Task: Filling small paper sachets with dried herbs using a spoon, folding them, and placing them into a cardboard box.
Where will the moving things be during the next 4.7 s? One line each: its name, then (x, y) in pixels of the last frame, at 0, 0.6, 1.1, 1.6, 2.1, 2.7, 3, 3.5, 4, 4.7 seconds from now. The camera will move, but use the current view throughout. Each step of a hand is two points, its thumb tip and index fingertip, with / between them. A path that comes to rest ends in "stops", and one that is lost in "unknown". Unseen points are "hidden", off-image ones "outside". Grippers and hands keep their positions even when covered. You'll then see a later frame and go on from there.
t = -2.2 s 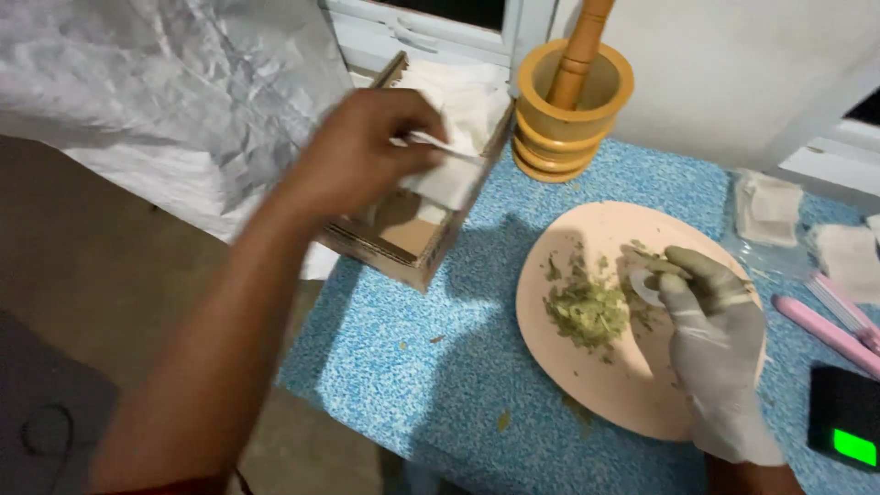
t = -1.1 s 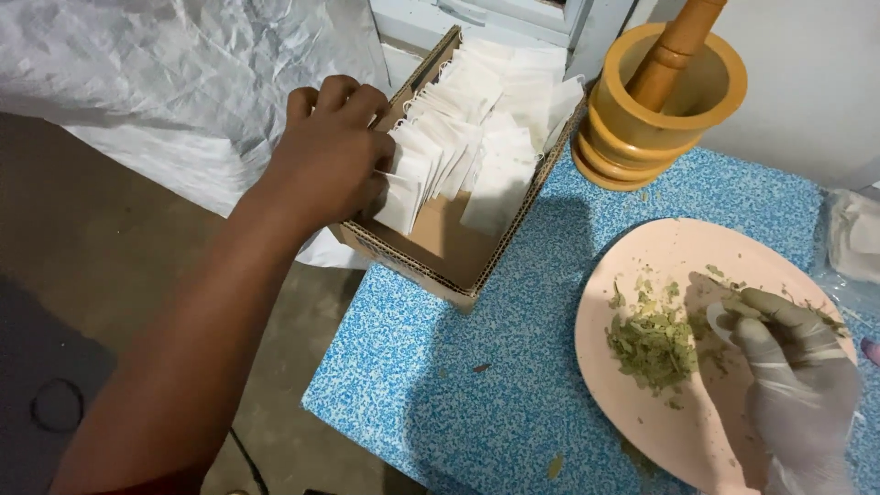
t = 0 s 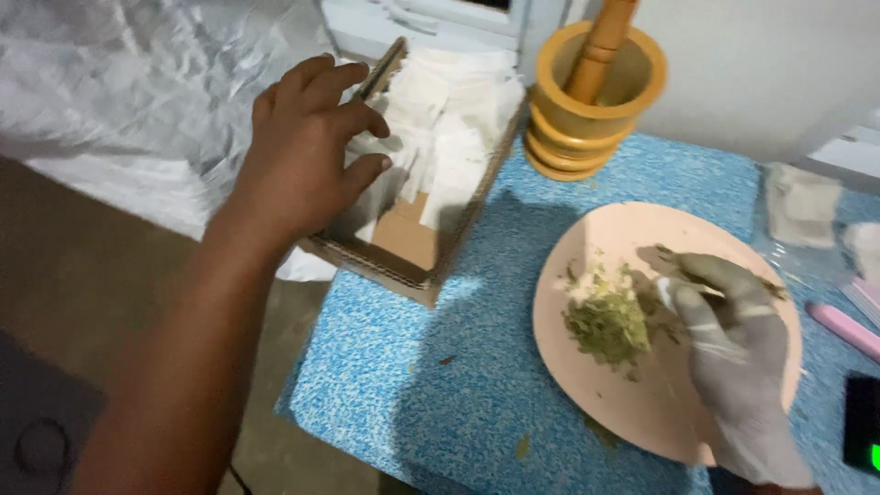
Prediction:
white plastic spoon: (687, 289) (694, 303) (726, 318) (736, 325) (736, 325) (736, 325) (736, 325) (736, 325) hidden hidden
white paper sachet: hidden outside outside outside outside outside outside (812, 282) (724, 294) (717, 300)
left hand: (380, 171)/(378, 136) (656, 256)/(672, 238) (664, 272)/(674, 255) (669, 272)/(678, 257) (664, 272)/(671, 256) (662, 270)/(668, 254) (669, 274)/(673, 254) (699, 286)/(704, 251) (686, 276)/(672, 248) (679, 276)/(660, 245)
right hand: (674, 285)/(683, 261) (699, 267)/(715, 248) (741, 270)/(757, 250) outside outside outside outside (797, 283)/(803, 277) (701, 309)/(704, 292) (685, 311)/(685, 298)

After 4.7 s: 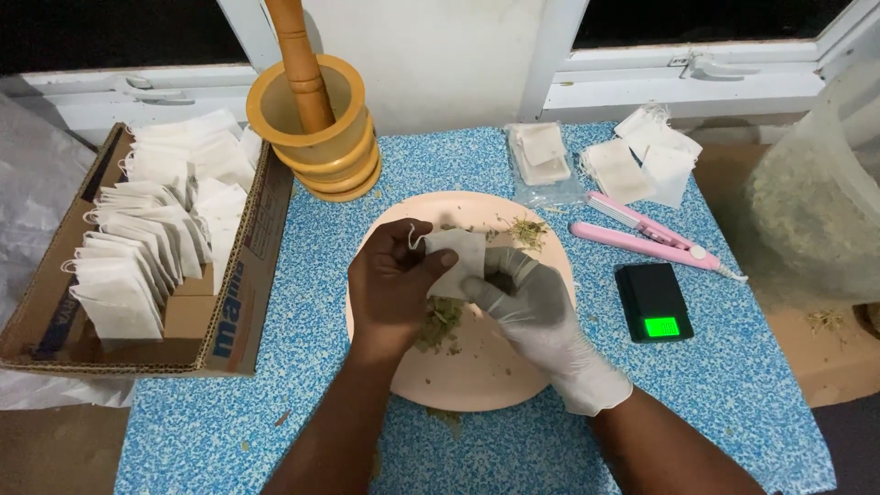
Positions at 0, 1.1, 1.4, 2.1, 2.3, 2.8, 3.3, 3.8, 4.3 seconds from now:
white paper sachet: (455, 263) (465, 263) (472, 264) (469, 263) (463, 270) (465, 284) (464, 291) (455, 298) (447, 271)
left hand: (444, 250)/(425, 229) (444, 251)/(443, 233) (445, 247)/(446, 226) (452, 262)/(459, 235) (444, 263)/(448, 235) (441, 271)/(455, 259) (469, 327)/(472, 249) (464, 323)/(473, 270) (433, 288)/(446, 237)
right hand: (449, 279)/(454, 266) (472, 263)/(479, 255) (472, 267)/(473, 270) (468, 265)/(468, 260) (467, 276)/(463, 262) (474, 303)/(463, 265) (472, 294)/(479, 219) (484, 289)/(487, 240) (510, 269)/(502, 239)

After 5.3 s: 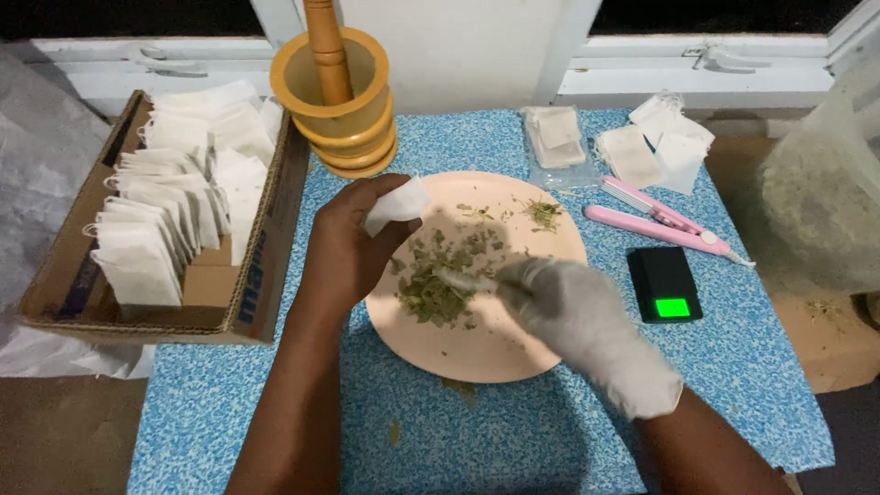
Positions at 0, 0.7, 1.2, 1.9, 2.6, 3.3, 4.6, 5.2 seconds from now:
white plastic spoon: (474, 283) (476, 326) (513, 288) (497, 257) (503, 262) (513, 264) (502, 248) (490, 241)
white paper sachet: (396, 205) (385, 225) (404, 236) (442, 259) (413, 242) (423, 248) (428, 255) (445, 261)
left hand: (412, 219)/(406, 176) (399, 237)/(394, 193) (422, 249)/(417, 204) (443, 281)/(450, 235) (422, 258)/(425, 203) (416, 269)/(432, 216) (419, 278)/(442, 225) (456, 295)/(456, 225)
right hand: (499, 299)/(497, 290) (490, 314)/(488, 325) (562, 294)/(549, 280) (516, 266)/(532, 249) (514, 272)/(507, 255) (523, 267)/(518, 256) (516, 251)/(514, 238) (521, 232)/(509, 219)

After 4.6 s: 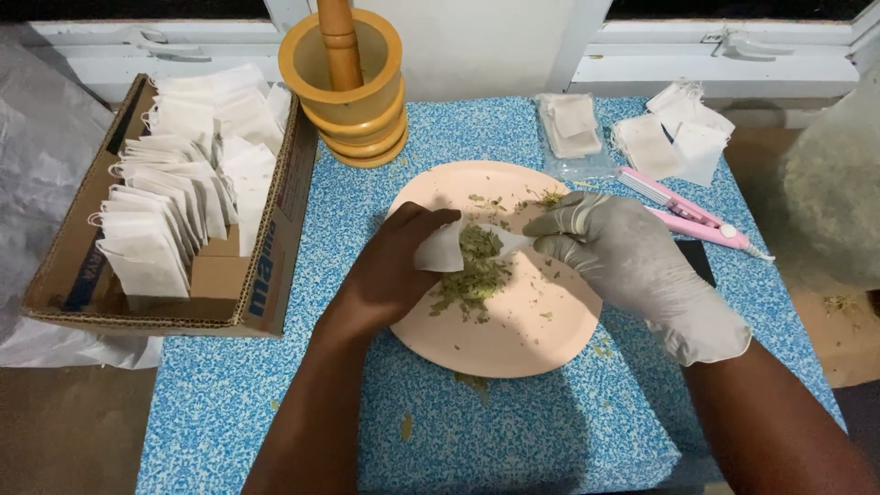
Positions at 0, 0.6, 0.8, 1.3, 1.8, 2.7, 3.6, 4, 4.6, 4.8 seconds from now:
white plastic spoon: (517, 241) (506, 233) (496, 232) hidden hidden (541, 214) (483, 256) (500, 252) (519, 232) (516, 237)
white paper sachet: (440, 247) (458, 253) (460, 252) (464, 248) (461, 248) (417, 220) (445, 242) (416, 229) (445, 249) (446, 251)
left hand: (432, 270)/(454, 216) (470, 288)/(470, 217) (488, 282)/(470, 221) (485, 279)/(477, 213) (480, 274)/(473, 208) (433, 244)/(417, 187) (454, 265)/(451, 216) (429, 251)/(434, 198) (452, 273)/(461, 220) (461, 278)/(455, 216)
right hand: (532, 244)/(529, 231) (539, 224)/(525, 211) (550, 191)/(566, 230) (564, 170)/(575, 208) (568, 166)/(573, 203) (578, 220)/(573, 213) (501, 258)/(497, 249) (519, 260)/(508, 244) (545, 242)/(530, 221) (540, 244)/(527, 224)

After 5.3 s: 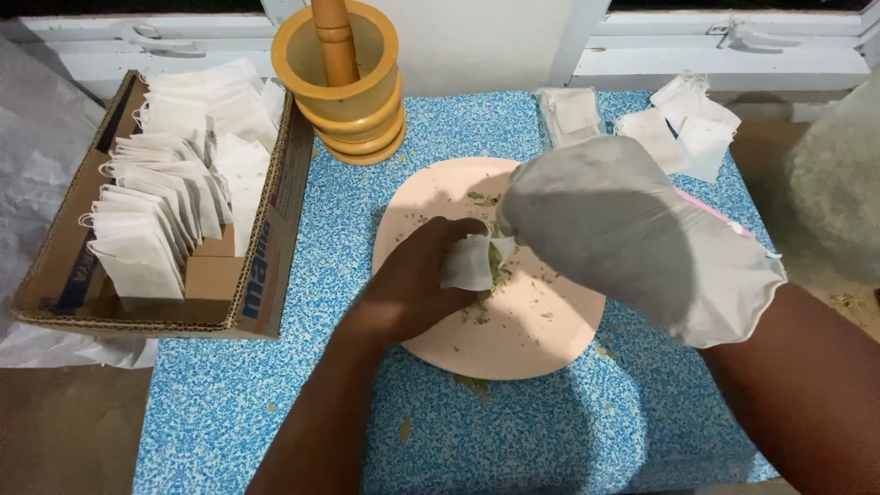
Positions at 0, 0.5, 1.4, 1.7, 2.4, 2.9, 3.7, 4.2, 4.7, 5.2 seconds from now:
white plastic spoon: (507, 246) (528, 252) (558, 260) (510, 272) (547, 215) (499, 262) (528, 233) (509, 236) hidden hidden
white paper sachet: (467, 263) (468, 247) (457, 252) (461, 254) (448, 247) (447, 244) (448, 252) (470, 253) (469, 237) (477, 223)
left hand: (482, 297)/(480, 226) (485, 283)/(465, 213) (474, 275)/(461, 224) (472, 280)/(470, 228) (453, 271)/(451, 221) (455, 277)/(458, 221) (458, 276)/(464, 228) (486, 290)/(473, 216) (485, 282)/(460, 182) (468, 256)/(465, 202)
right hand: (566, 217)/(571, 237) (554, 189)/(540, 213) (593, 257)/(577, 254) (518, 272)/(542, 264) (578, 216)/(573, 207) (518, 265)/(508, 250) (549, 246)/(536, 225) (579, 184)/(590, 207) (555, 169)/(570, 210) (529, 162)/(570, 191)

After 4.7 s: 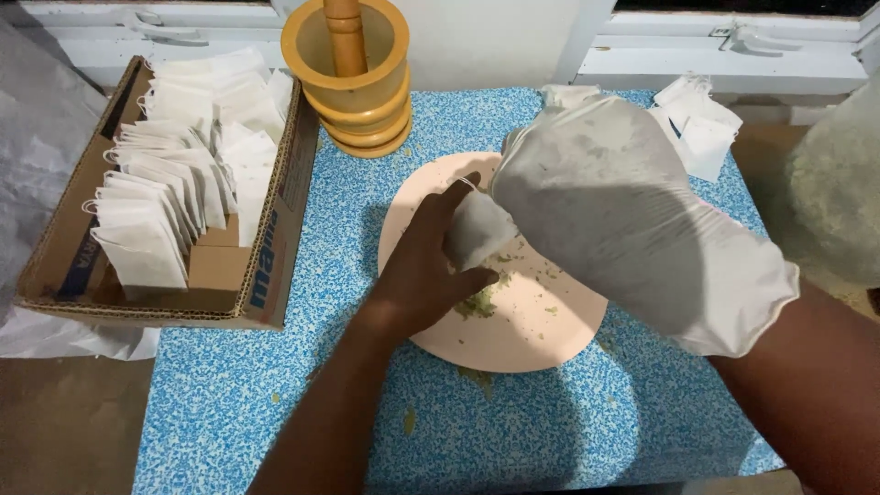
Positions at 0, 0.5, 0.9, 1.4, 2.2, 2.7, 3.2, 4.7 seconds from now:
white plastic spoon: hidden hidden hidden hidden (553, 191) (518, 235) hidden hidden
white paper sachet: (478, 228) (486, 215) (484, 218) (486, 225) (460, 213) (461, 206) (485, 218) (499, 223)
left hand: (495, 273)/(471, 173) (477, 247)/(474, 194) (470, 245)/(473, 195) (475, 250)/(479, 205) (458, 218)/(452, 226) (447, 207)/(453, 187) (470, 218)/(487, 200) (450, 222)/(454, 199)
right hand: (567, 161)/(582, 202) (542, 153)/(582, 184) (569, 141)/(606, 197) (586, 125)/(615, 204) (585, 194)/(586, 179) (520, 227)/(515, 205) (497, 232)/(501, 220) (516, 226)/(509, 218)

